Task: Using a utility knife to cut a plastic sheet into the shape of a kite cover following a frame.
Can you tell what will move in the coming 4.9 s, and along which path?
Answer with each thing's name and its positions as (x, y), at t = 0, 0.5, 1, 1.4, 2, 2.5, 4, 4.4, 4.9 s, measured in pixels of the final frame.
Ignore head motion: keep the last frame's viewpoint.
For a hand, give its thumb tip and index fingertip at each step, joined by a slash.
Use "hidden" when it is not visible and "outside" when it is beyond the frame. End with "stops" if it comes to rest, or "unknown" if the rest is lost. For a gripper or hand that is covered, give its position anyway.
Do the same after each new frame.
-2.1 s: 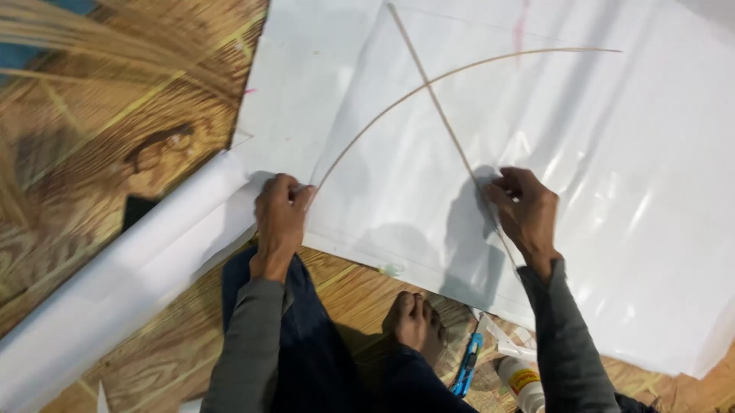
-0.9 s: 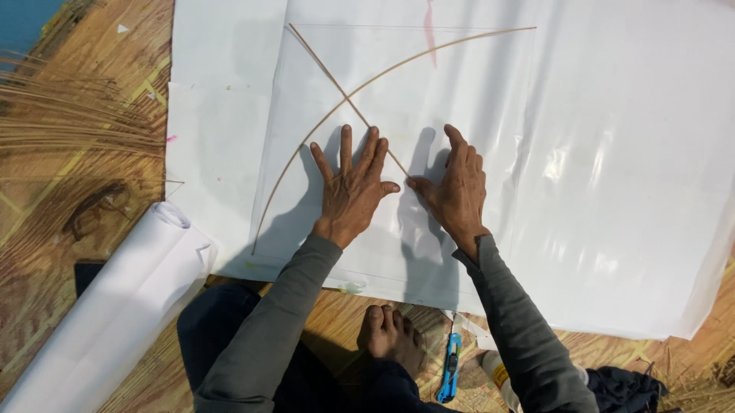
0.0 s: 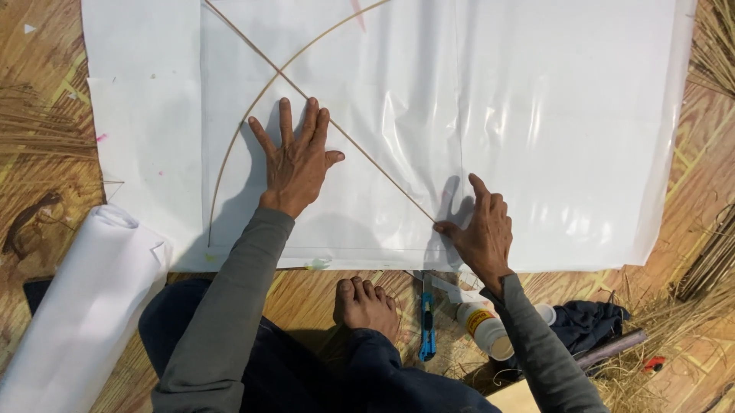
left hand: (345, 152)/(323, 113) (342, 151)/(323, 115) (343, 151)/(323, 113) (341, 153)/(322, 113) (342, 155)/(325, 113) (340, 154)/(322, 110) (289, 81)/(255, 45) (280, 79)/(255, 49) (277, 78)/(256, 48)
right hand: (439, 227)/(474, 177) (452, 237)/(489, 193) (459, 246)/(500, 201) (459, 249)/(496, 202) (439, 148)/(476, 93) (352, 143)/(371, 80) (352, 141)/(366, 68) (316, 104)/(339, 37) (315, 110)/(330, 25)

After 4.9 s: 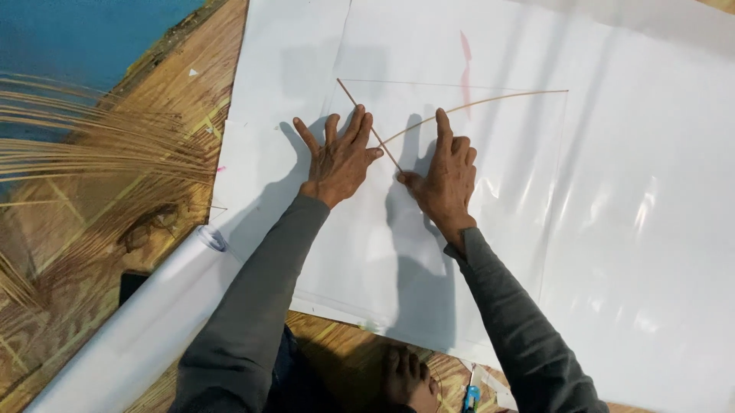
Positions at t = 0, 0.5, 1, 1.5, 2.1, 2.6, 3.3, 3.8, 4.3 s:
left hand: (380, 147)/(367, 116) (375, 146)/(366, 114) (374, 144)/(365, 115) (366, 131)/(352, 102) (360, 121)/(349, 94) (359, 122)/(349, 93) (341, 147)/(335, 109) (289, 279)/(282, 245) (277, 283)/(273, 256)
right hand: (406, 180)/(442, 112) (448, 242)/(497, 186) (476, 286)/(533, 239) (477, 292)/(532, 245) (493, 315)/(550, 270) (509, 336)/(570, 296) outside outside (389, 346)/(395, 339)

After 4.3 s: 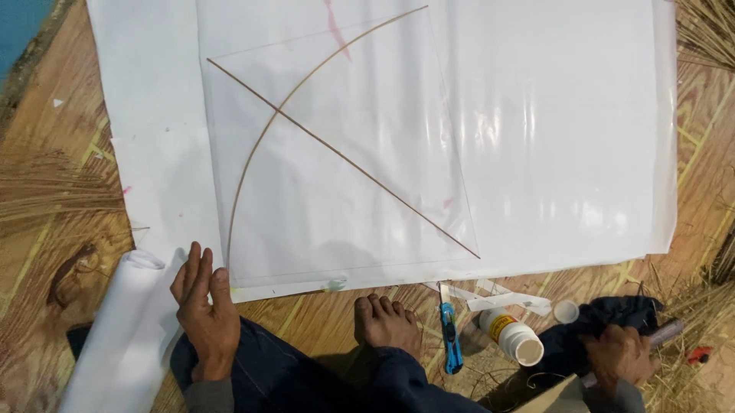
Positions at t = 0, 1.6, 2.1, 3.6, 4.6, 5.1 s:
translucent plastic sheet: (442, 120) (442, 120) (440, 123) (427, 134) (428, 126) (430, 123)
left hand: (222, 275)/(209, 252) (213, 50)/(210, 60) (189, 54)/(184, 64) (192, 59)/(188, 68) (186, 55)/(183, 56) (186, 54)/(187, 65)
right hand: (364, 303)/(371, 297) (495, 288)/(501, 285) (498, 276)/(504, 274) (498, 265)/(500, 265) (482, 253)/(518, 257) (484, 255)/(523, 258)

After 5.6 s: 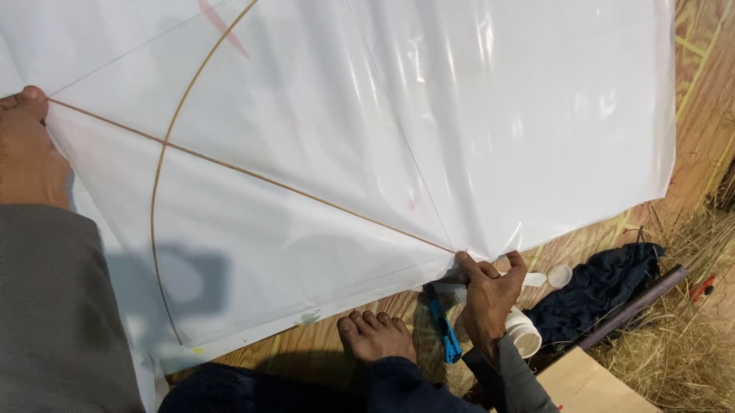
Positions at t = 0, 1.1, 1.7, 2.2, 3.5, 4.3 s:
white glue bottle with yellow label: (521, 333) (521, 333) (521, 333) (521, 333) (521, 333) (572, 336)
left hand: (34, 90)/(37, 97) outside/(5, 114) (224, 193)/(180, 148) (225, 189)/(185, 148) (357, 310)/(350, 277) (444, 358)/(443, 317)
right hand: (463, 255)/(506, 246) (466, 280)/(490, 269) (307, 218)/(278, 190) (327, 237)/(317, 193) (599, 372)/(604, 356) (547, 318)/(629, 318)

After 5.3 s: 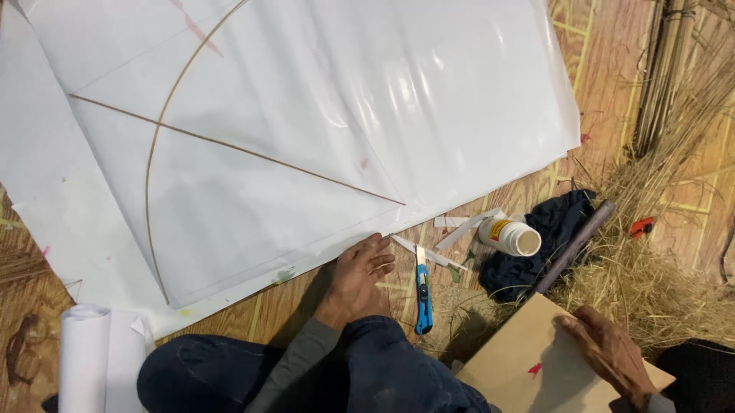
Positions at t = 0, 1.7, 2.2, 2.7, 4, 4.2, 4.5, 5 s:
translucent plastic sheet: (322, 98) (322, 98) (322, 98) (316, 105) (310, 107) stops
plywood board with red paint marks: (551, 367) hidden hidden (550, 322) (524, 318) (522, 313) (501, 293) (466, 264)
left hand: (377, 243)/(382, 235) (383, 236)/(388, 228) (378, 232)/(384, 226) (378, 228)/(385, 225) (374, 224)/(377, 226) stops

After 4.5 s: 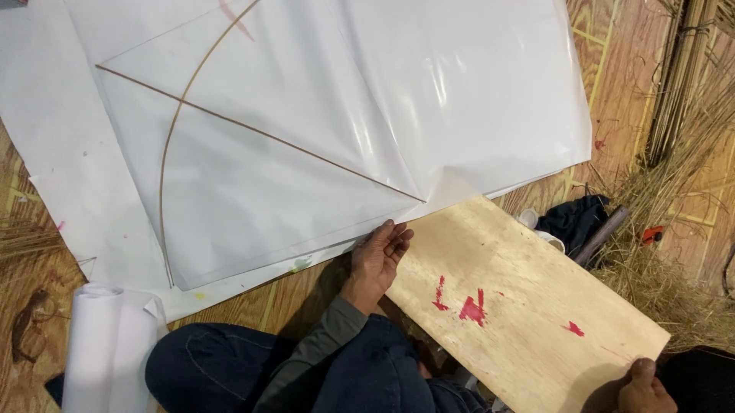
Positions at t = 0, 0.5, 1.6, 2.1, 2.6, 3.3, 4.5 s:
translucent plastic sheet: (339, 98) (340, 101) (351, 91) (355, 88) (352, 86) (354, 90) (359, 100)
plywood board with red paint marks: (508, 296) (475, 265) (419, 181) (406, 125) (401, 104) (396, 97) (393, 100)
left hand: (392, 222)/(394, 225) (392, 223)/(396, 227) (387, 230)/(390, 232) (385, 234)/(388, 237) (380, 232)/(383, 234) (377, 235)/(379, 238) (378, 241)/(380, 242)
right hand: (641, 359)/(625, 375) (591, 339)/(580, 347) (485, 262)/(482, 251) (469, 213)/(465, 212) (452, 212)/(452, 202) (472, 207)/(482, 219) (471, 214)/(479, 221)

